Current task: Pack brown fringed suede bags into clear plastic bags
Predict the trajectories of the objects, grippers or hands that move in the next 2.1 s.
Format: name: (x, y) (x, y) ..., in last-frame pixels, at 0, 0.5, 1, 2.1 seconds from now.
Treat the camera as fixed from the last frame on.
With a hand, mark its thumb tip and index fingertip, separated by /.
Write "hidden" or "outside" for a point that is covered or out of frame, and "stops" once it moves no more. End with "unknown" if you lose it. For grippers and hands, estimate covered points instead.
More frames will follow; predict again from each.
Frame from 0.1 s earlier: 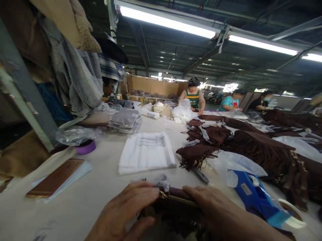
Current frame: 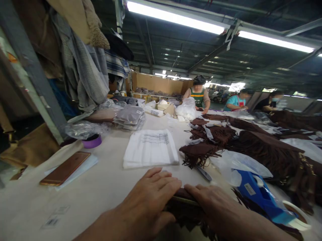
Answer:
brown fringed suede bag: (182, 211) (177, 199) (180, 200) (175, 192)
left hand: (169, 210)/(178, 192) (162, 199)/(156, 187) (165, 196)/(161, 198) (147, 172)/(149, 179)
right hand: (201, 211)/(183, 196) (197, 199)/(187, 192) (187, 199)/(185, 193) (200, 194)/(184, 184)

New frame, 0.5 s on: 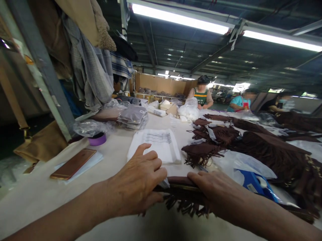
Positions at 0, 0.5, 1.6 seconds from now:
brown fringed suede bag: (180, 193) (183, 194) (177, 187)
left hand: (166, 192)/(160, 181) (169, 190)/(164, 192) (150, 168)/(153, 174)
right hand: (199, 194)/(189, 187) (189, 194)/(187, 189) (202, 190)/(187, 180)

